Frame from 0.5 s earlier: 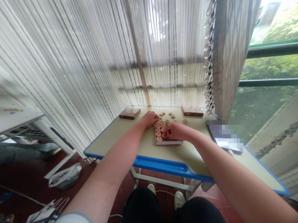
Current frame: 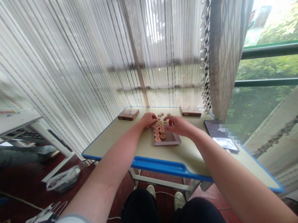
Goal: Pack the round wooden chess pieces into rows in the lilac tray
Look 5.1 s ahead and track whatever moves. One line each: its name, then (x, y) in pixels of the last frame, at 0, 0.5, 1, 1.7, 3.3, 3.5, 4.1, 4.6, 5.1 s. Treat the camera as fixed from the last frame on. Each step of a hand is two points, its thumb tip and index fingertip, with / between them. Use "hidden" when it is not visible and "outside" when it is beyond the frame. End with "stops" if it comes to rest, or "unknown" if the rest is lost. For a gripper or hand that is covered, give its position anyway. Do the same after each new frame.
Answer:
round wooden chess piece: (156, 120) (160, 116) (166, 118) (163, 134) stops
left hand: (158, 120)/(156, 119) (161, 117)/(160, 115) (161, 111)/(162, 112) (157, 112)/(155, 114) (161, 115)/(163, 112) unknown
right hand: (166, 127)/(164, 121) (167, 123)/(166, 117) (167, 122)/(166, 119) (165, 138)/(165, 134) (175, 122)/(175, 122) (176, 123)/(175, 122) (174, 133)/(172, 131) (172, 138)/(170, 136) (169, 137)/(169, 136)

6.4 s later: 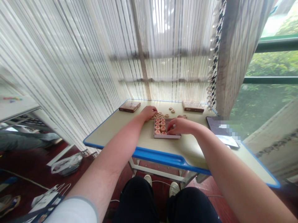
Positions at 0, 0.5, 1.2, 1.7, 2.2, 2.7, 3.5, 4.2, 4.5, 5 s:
round wooden chess piece: (155, 113) (155, 113) (163, 110) (167, 112) (165, 130) (164, 132) (163, 132) (162, 134) stops
left hand: (156, 112)/(157, 112) (157, 112)/(157, 111) (163, 111)/(163, 106) (165, 111)/(167, 107) (154, 110)/(153, 107) (154, 110)/(154, 108) (154, 109)/(153, 109) (152, 112)/(153, 110) (153, 113)/(154, 111) (150, 113)/(154, 109)
right hand: (168, 134)/(168, 133) (169, 133)/(168, 132) (169, 118)/(168, 114) (168, 114)/(168, 111) (168, 131)/(167, 128) (167, 134)/(166, 131) (167, 133)/(164, 130) (173, 120)/(169, 118) (174, 122)/(169, 120) (181, 108)/(177, 108)

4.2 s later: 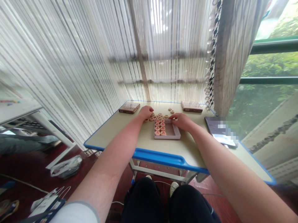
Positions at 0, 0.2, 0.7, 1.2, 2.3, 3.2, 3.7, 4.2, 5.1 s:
round wooden chess piece: (172, 112) (172, 112) (172, 112) (172, 112) (173, 114) (171, 125) (172, 124) (172, 123) (173, 126)
left hand: (152, 113)/(153, 111) (152, 113)/(154, 111) (150, 114)/(153, 110) (149, 118)/(149, 114) (152, 112)/(156, 109) (155, 111)/(157, 106) (155, 111)/(157, 107) (152, 118)/(149, 119) (155, 115)/(152, 116)
right hand: (173, 121)/(169, 119) (174, 122)/(169, 120) (180, 109)/(177, 108) (180, 119)/(179, 116) (173, 115)/(171, 113) (172, 130)/(169, 130) (174, 127)/(169, 124) (174, 127)/(170, 124) (174, 120)/(170, 113)

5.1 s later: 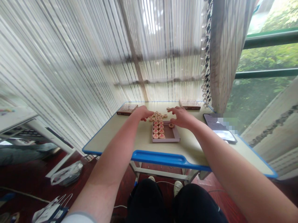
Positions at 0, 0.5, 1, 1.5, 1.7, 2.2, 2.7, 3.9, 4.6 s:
round wooden chess piece: (149, 117) (160, 112) (164, 113) (170, 120) (171, 129) stops
left hand: (153, 115)/(150, 117) (161, 115)/(160, 111) (164, 114)/(164, 108) (157, 106)/(156, 103) (155, 105)/(155, 103) (156, 109)/(156, 106) (158, 108)/(157, 107) (156, 110)/(155, 109) (156, 110)/(156, 110)
right hand: (172, 119)/(168, 112) (169, 115)/(167, 110) (167, 116)/(166, 111) (170, 122)/(169, 119) (173, 132)/(171, 128) (173, 133)/(170, 132) (174, 132)/(171, 131) (174, 130)/(170, 128) (173, 123)/(170, 125)

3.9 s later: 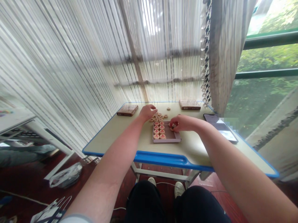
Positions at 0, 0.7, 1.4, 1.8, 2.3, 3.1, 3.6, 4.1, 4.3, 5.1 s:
round wooden chess piece: hidden hidden hidden hidden hidden (156, 114) (158, 110) (166, 110) (167, 112) (171, 121)
left hand: (156, 110)/(155, 109) (156, 110)/(156, 110) (157, 110)/(157, 110) (154, 112)/(155, 110) (154, 115)/(156, 115) (155, 116)/(158, 114) (158, 112)/(159, 109) (167, 113)/(166, 110) (167, 114)/(167, 111) (162, 112)/(162, 106)
right hand: (175, 130)/(171, 128) (174, 123)/(170, 125) (174, 123)/(171, 124) (171, 119)/(171, 120) (174, 113)/(174, 107) (173, 113)/(174, 108) (172, 112)/(172, 109) (169, 113)/(167, 109) (168, 113)/(167, 110) (171, 120)/(172, 119)

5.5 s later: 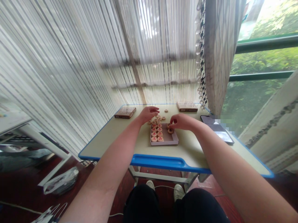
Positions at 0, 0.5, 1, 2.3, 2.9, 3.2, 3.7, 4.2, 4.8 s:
round wooden chess piece: hidden hidden hidden hidden (155, 118) (154, 117) (154, 117) (162, 114) (167, 117)
left hand: (159, 113)/(160, 109) (160, 113)/(159, 111) (159, 113)/(159, 111) (156, 119)/(156, 118) (156, 119)/(156, 117) (156, 117)/(154, 116) (156, 120)/(155, 119) (162, 116)/(162, 113) (161, 109)/(160, 110)
right hand: (170, 127)/(171, 125) (171, 127)/(169, 123) (170, 125)/(169, 124) (175, 118)/(173, 115) (176, 118)/(177, 116) (176, 120)/(177, 118) (176, 118)/(176, 116) (165, 118)/(163, 113) (168, 119)/(169, 117)

